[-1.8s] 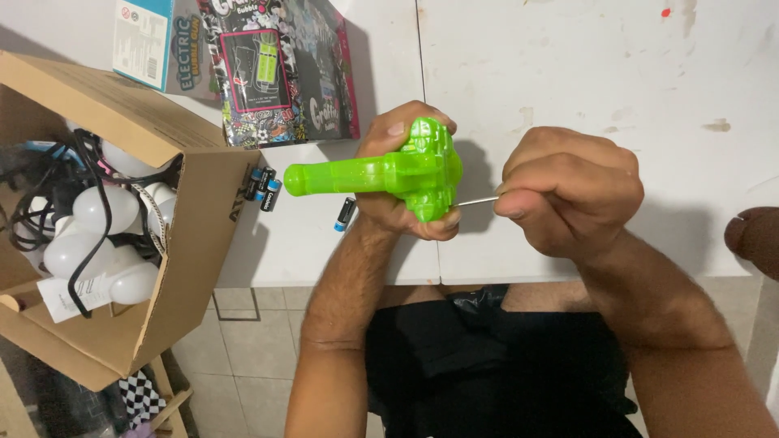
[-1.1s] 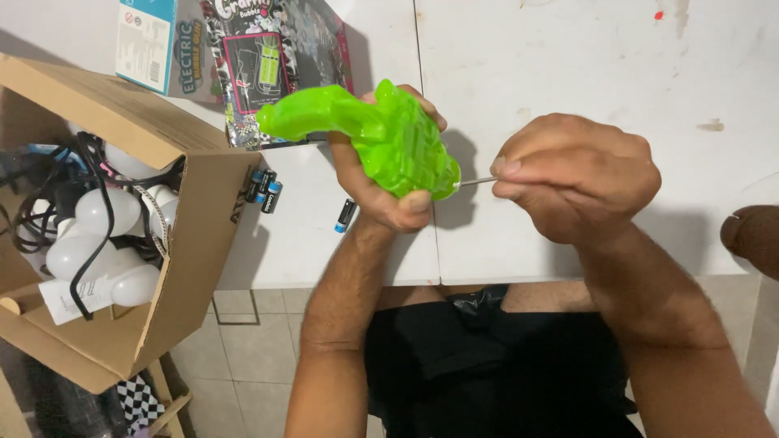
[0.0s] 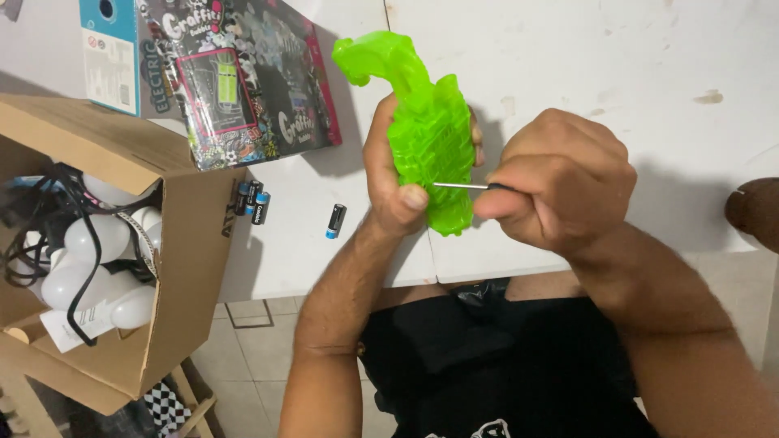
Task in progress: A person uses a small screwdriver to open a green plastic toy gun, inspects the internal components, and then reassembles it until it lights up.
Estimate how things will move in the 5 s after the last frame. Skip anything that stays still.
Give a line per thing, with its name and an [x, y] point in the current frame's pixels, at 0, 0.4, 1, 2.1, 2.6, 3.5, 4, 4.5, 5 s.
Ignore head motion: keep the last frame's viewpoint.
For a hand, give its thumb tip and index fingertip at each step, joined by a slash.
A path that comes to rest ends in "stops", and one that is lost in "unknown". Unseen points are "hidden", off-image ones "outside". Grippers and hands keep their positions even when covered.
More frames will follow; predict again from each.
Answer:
green plastic toy gun: [428, 140] [429, 141] [427, 140] [388, 114] [401, 142] stops
small screwdriver: [480, 186] [476, 196] [476, 198] [469, 149] [461, 187] [450, 199] [452, 198] [444, 189] [456, 192]
green battery cover: [441, 148] [441, 153] [437, 154] [398, 114] [424, 150] stops
left hand: [420, 194]/[427, 97] [427, 200]/[426, 100] [430, 201]/[412, 97] [392, 146]/[400, 76] [420, 203]/[399, 102] [417, 196]/[388, 100] stops
right hand: [486, 208]/[499, 175] [477, 218]/[496, 188] [469, 211]/[484, 187] [477, 157]/[476, 132] [468, 200]/[464, 171] [458, 215]/[454, 195] [458, 213]/[460, 191] [472, 182]/[451, 199] [462, 200]/[470, 178]

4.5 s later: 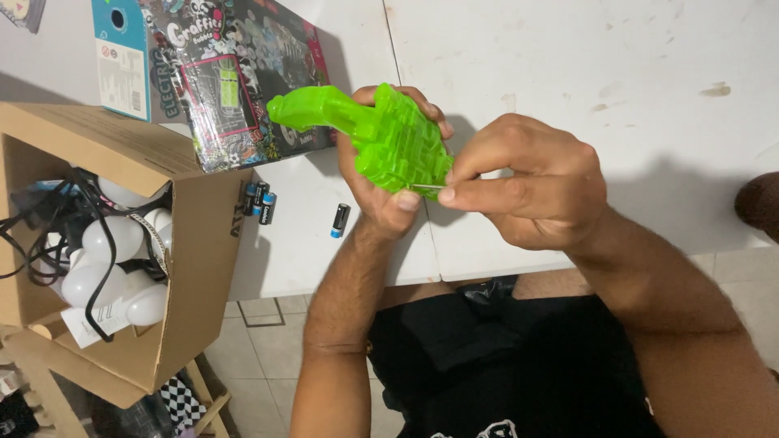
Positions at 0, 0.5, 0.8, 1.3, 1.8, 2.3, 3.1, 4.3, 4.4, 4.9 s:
green plastic toy gun: [392, 139] [394, 140] [394, 144] [395, 144] [392, 140] [384, 136] [403, 90] [418, 142] [464, 186] [366, 356]
small screwdriver: [438, 187] [450, 190] [456, 187] [453, 189] [442, 190] [459, 175] hidden [524, 70] [525, 66] [535, 48]
green battery cover: [415, 147] [415, 149] [415, 152] [415, 152] [416, 147] [414, 146] [441, 79] [486, 118] stops
left hand: [414, 190]/[378, 100] [416, 193]/[383, 103] [415, 197]/[382, 106] [417, 196]/[384, 106] [416, 190]/[380, 101] [418, 190]/[377, 93] [453, 103]/[392, 55] [406, 139]/[444, 86] [450, 196]/[477, 129] [330, 353]/[351, 308]
right hand: [466, 180]/[446, 197] [456, 198]/[464, 176] [460, 194]/[468, 175] [457, 197]/[465, 178] [464, 179]/[456, 191] [465, 167]/[472, 175] [445, 101]/[443, 70] [522, 37]/[533, 49] [531, 28]/[530, 43] [344, 235]/[332, 228]

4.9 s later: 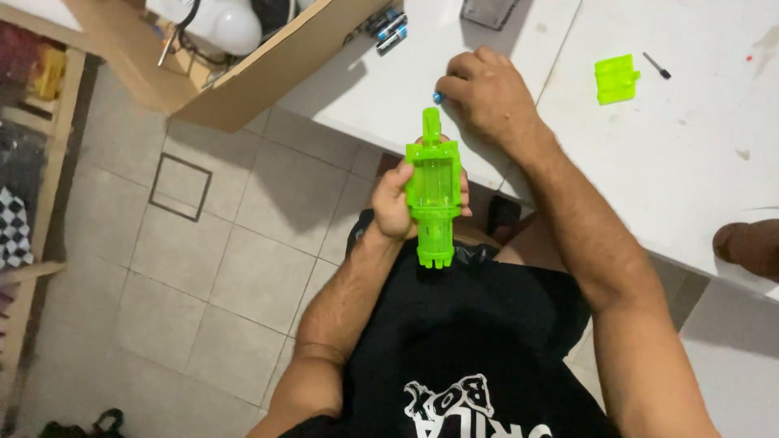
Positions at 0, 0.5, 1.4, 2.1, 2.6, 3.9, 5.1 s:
green plastic toy gun: [433, 189] [444, 216] [411, 223] [353, 206] [402, 187] [409, 214] [433, 241]
black and blue AA battery: [441, 96] [487, 215] [423, 218] [361, 195] [408, 175] [419, 201] [445, 234]
black and blue AA battery: [392, 40] hidden hidden hidden [413, 212] hidden [438, 238]
left hand: [411, 165]/[448, 142] [439, 220]/[452, 172] [410, 217]/[418, 176] [319, 195]/[350, 164] [382, 167]/[392, 146] [383, 196]/[407, 168] [425, 228]/[440, 194]
right hand: [445, 101]/[442, 88] [475, 225]/[499, 206] [436, 236]/[424, 215] [396, 62]/[407, 53] [424, 161]/[419, 161] [421, 322]/[398, 309] [433, 261]/[463, 199]

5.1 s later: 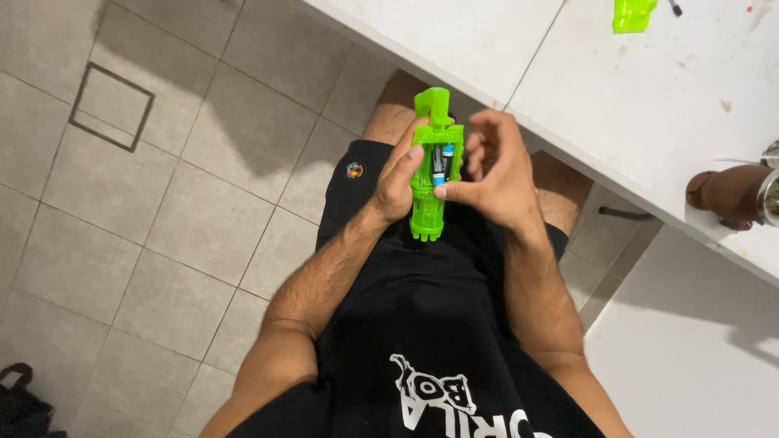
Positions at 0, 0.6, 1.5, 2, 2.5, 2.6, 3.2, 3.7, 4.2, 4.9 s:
green plastic toy gun: [433, 165] [359, 147] [393, 152] [419, 160] [436, 151] [436, 161] [442, 154] [489, 143] [486, 150] [480, 152]
green battery cover: [633, 15] [633, 15] [633, 15] [633, 15] [633, 15] [633, 15] [605, 30] [516, 128] [499, 139] [506, 142]
black and blue AA battery: [447, 159] [365, 131] [407, 136] [433, 139] [447, 141] [448, 152] [454, 145] [495, 130] hidden hidden
black and blue AA battery: [438, 165] [354, 138] [399, 157] [416, 149] [435, 140] [436, 150] [442, 147] [486, 134] [484, 139] [481, 146]
black and blue AA battery: hidden hidden [392, 128] [409, 154] [423, 135] [424, 146] [430, 146] [478, 134] [475, 137] [470, 142]
left hand: [426, 149]/[446, 113] [327, 126]/[353, 100] [365, 125]/[391, 102] [395, 130]/[429, 107] [441, 144]/[447, 102] [442, 155]/[449, 112] [437, 135]/[454, 102] [477, 129]/[478, 80] [474, 129]/[486, 85] [462, 133]/[482, 91]

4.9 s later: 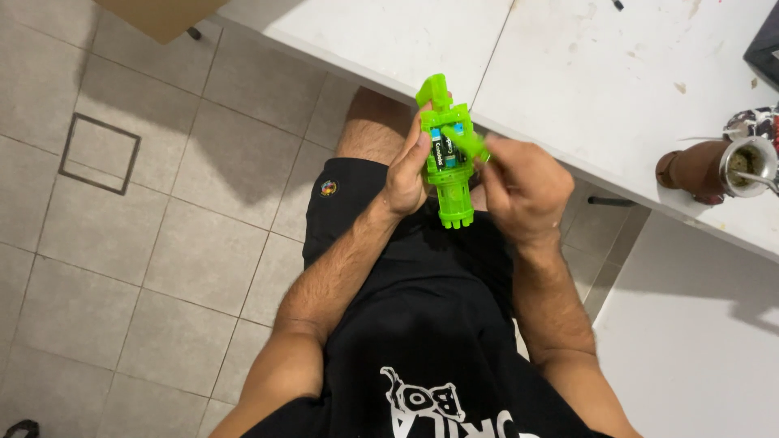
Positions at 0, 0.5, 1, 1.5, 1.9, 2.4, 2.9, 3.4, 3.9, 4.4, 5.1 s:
green battery cover: [467, 144] [468, 133] [489, 134] [458, 150] [459, 141] [455, 145] [454, 151] [452, 157] [452, 163] [456, 158] [463, 151]
black and blue AA battery: [437, 147] [436, 149] [445, 153] [437, 155] [436, 158] hidden hidden hidden hidden hidden [447, 171]
left hand: [428, 140]/[442, 98] [429, 141]/[442, 100] [442, 157]/[431, 98] [463, 178]/[435, 101] [459, 181]/[435, 104] [459, 184]/[435, 106] [452, 181]/[441, 107] [450, 185]/[440, 116] [455, 194]/[443, 123] [439, 183]/[447, 115] [440, 176]/[445, 113]
right hand: [482, 152]/[487, 135] [486, 143]/[492, 116] [508, 143]/[513, 136] [473, 171]/[467, 176] [469, 174]/[465, 176] [469, 170]/[462, 174] [456, 176]/[478, 145] [454, 182]/[477, 150] [454, 188]/[482, 152] [459, 189]/[471, 161] [475, 177]/[480, 169]

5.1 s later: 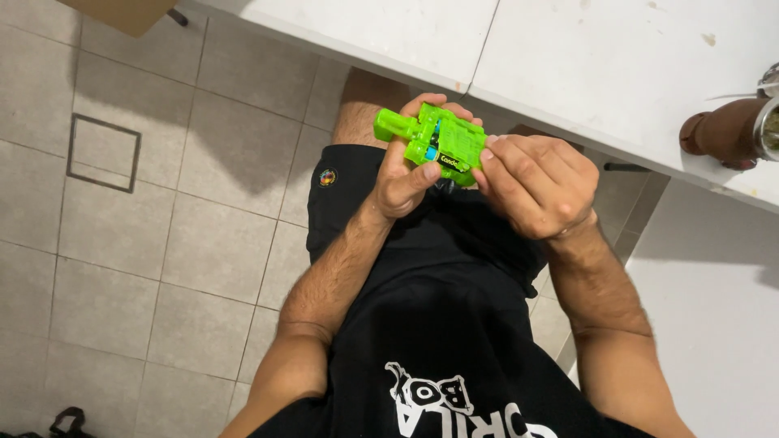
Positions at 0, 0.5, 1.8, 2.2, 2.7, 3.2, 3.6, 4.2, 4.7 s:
green plastic toy gun: [443, 144] [444, 144] [446, 159] [443, 163] [440, 159] [445, 171] [441, 171] [440, 172] [446, 177]
green battery cover: [460, 140] [460, 141] [448, 158] [443, 159] [444, 152] [459, 166] [457, 168] [450, 165] [456, 164]
left hand: [438, 167]/[441, 96] [440, 168]/[443, 98] [426, 174]/[450, 99] [416, 176]/[449, 102] [423, 155]/[452, 101] [451, 151]/[473, 115] [434, 130]/[466, 112] [439, 136]/[464, 122] [450, 178]/[475, 135]
right hand: [475, 168]/[480, 158] [473, 167]/[478, 160] [450, 194]/[478, 122] [444, 214]/[483, 114] [450, 210]/[468, 144] [436, 195]/[446, 139] [442, 193]/[448, 151] [453, 181]/[443, 146] [480, 155]/[451, 137]

